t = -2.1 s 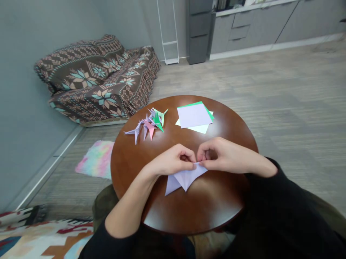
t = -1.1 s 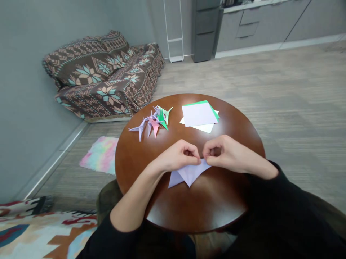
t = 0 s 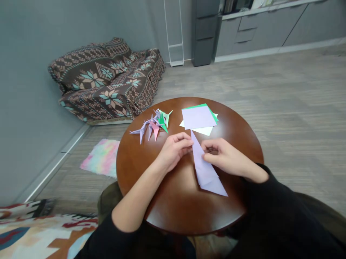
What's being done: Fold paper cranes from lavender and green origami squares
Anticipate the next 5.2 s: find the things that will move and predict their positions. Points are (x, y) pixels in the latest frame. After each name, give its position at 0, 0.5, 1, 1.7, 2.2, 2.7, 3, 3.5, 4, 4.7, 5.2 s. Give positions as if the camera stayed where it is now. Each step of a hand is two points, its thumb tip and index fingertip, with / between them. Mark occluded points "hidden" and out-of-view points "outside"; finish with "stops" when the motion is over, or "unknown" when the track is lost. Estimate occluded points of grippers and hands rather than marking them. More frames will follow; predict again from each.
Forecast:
creased lavender origami paper: (205, 168) (204, 158) (199, 140) (202, 148) (205, 151) (201, 135) (207, 149) (206, 162) (201, 154) (185, 143) (190, 138)
left hand: (196, 142)/(190, 144) (203, 145)/(197, 147) (192, 133)/(190, 134) (197, 138)/(198, 135) (200, 147)/(199, 144) (195, 138)/(194, 136) (200, 145)/(200, 149) (200, 146)/(202, 140) (198, 139)/(199, 137) (180, 126)/(179, 130) (185, 131)/(186, 122)
right hand: (204, 158)/(212, 159) (204, 151)/(208, 154) (207, 143)/(206, 145) (210, 140)/(208, 128) (217, 130)/(223, 136) (217, 127)/(221, 131) (213, 133)/(212, 136) (209, 143)/(214, 150) (205, 140)/(207, 142) (201, 150)/(191, 144) (207, 136)/(202, 138)

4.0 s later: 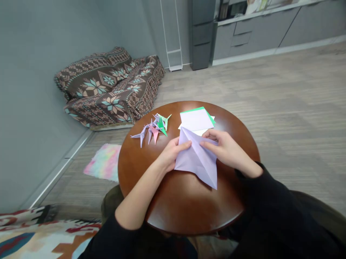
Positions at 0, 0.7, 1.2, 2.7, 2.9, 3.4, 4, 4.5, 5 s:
creased lavender origami paper: (198, 156) (182, 146) (186, 140) (175, 152) (171, 151) (158, 150) (153, 152) stops
left hand: (194, 142)/(195, 140) (177, 129)/(177, 133) (181, 135)/(183, 126) (173, 154)/(173, 150) (165, 144)/(166, 151) (161, 149)/(158, 155) (153, 147)/(152, 152) (151, 147)/(149, 151) (154, 148)/(150, 153)
right hand: (201, 142)/(203, 144) (198, 152)/(187, 146) (202, 138)/(198, 141) (192, 153)/(186, 150) (187, 156)/(187, 149) (172, 152)/(178, 152) (175, 149)/(177, 148) (173, 149)/(177, 148) (169, 154)/(179, 152)

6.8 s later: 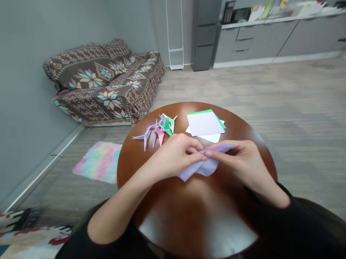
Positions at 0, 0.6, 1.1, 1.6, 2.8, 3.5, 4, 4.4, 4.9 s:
creased lavender origami paper: (203, 163) (200, 165) (201, 164) (200, 164) (201, 163) (210, 124) (197, 126) (177, 127) (175, 125)
left hand: (210, 158)/(208, 161) (210, 160)/(205, 163) (211, 160)/(208, 161) (210, 160)/(205, 161) (211, 159)/(206, 160) (199, 148)/(204, 134) (212, 143)/(215, 141) (196, 133)/(191, 130) (192, 129)/(185, 127)
right hand: (205, 153)/(205, 152) (207, 149)/(209, 151) (213, 144)/(216, 148) (224, 132)/(222, 137) (209, 146)/(209, 151) (229, 130)/(234, 137) (213, 138)/(213, 142) (202, 144)/(202, 150) (202, 145)/(199, 150)

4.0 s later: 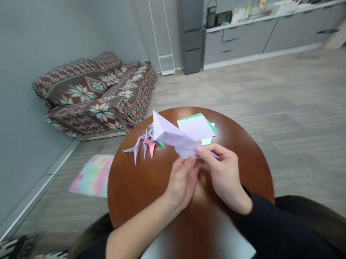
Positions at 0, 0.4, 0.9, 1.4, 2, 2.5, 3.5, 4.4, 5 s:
creased lavender origami paper: (180, 139) (160, 141) (158, 139) (154, 139) (167, 143) (179, 147) (165, 141) (179, 146) (172, 144)
left hand: (194, 156)/(200, 152) (179, 145)/(176, 141) (176, 142)/(170, 139) (177, 143)/(172, 139) (182, 145)/(174, 139) (184, 149)/(179, 142) (178, 144)/(168, 136) (189, 152)/(183, 146) (185, 149)/(175, 138)
right hand: (196, 149)/(197, 154) (187, 156)/(188, 162) (188, 157)/(186, 162) (187, 158)/(187, 159) (187, 159)/(188, 161) (186, 163)/(188, 166) (189, 163)/(192, 165) stops

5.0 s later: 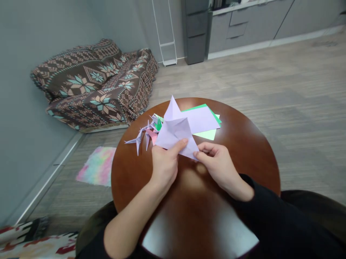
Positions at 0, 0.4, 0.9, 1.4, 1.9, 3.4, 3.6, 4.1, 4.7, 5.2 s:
creased lavender origami paper: (176, 134) (157, 127) (184, 131) (207, 150) (192, 148) (196, 148) (195, 148) (203, 155) stops
left hand: (190, 139)/(179, 128) (170, 129)/(159, 121) (179, 131)/(178, 129) (202, 155)/(208, 139) (191, 143)/(192, 128) (179, 132)/(180, 131) (184, 135)/(185, 133) (181, 132)/(182, 133) (194, 143)/(192, 142) (189, 140)/(190, 140)
right hand: (193, 155)/(194, 157) (196, 155)/(195, 157) (197, 144)/(202, 142) (207, 150)/(204, 137) (201, 158)/(185, 149) (208, 141)/(212, 143) (205, 145)/(205, 142) (210, 148)/(212, 156) stops

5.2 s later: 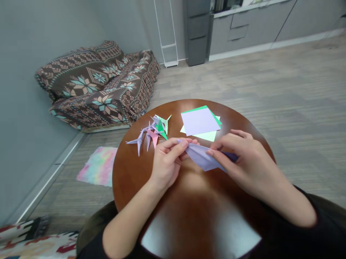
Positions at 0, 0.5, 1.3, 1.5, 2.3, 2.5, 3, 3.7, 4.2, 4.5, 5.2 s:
creased lavender origami paper: (204, 156) (205, 155) (206, 157) (206, 156) (210, 161) (211, 162) (208, 161) (210, 165) (209, 165) (208, 164) (210, 172)
left hand: (189, 141)/(191, 141) (188, 141)/(187, 140) (194, 145)/(194, 147) (194, 145)/(193, 148) (186, 140)/(185, 142) (182, 138)/(185, 140) (201, 154)/(200, 154) (198, 149)/(196, 151) (208, 160)/(206, 158) (206, 159)/(204, 158) (208, 166)/(204, 164)
right hand: (211, 151)/(213, 158) (213, 151)/(215, 158) (214, 151)/(217, 159) (215, 151)/(217, 160) (214, 155)/(217, 166) (214, 154)/(217, 164) (211, 154)/(213, 163) (212, 156)/(215, 166) (210, 155)/(212, 164) (209, 160)/(212, 167) (208, 163)/(213, 170)

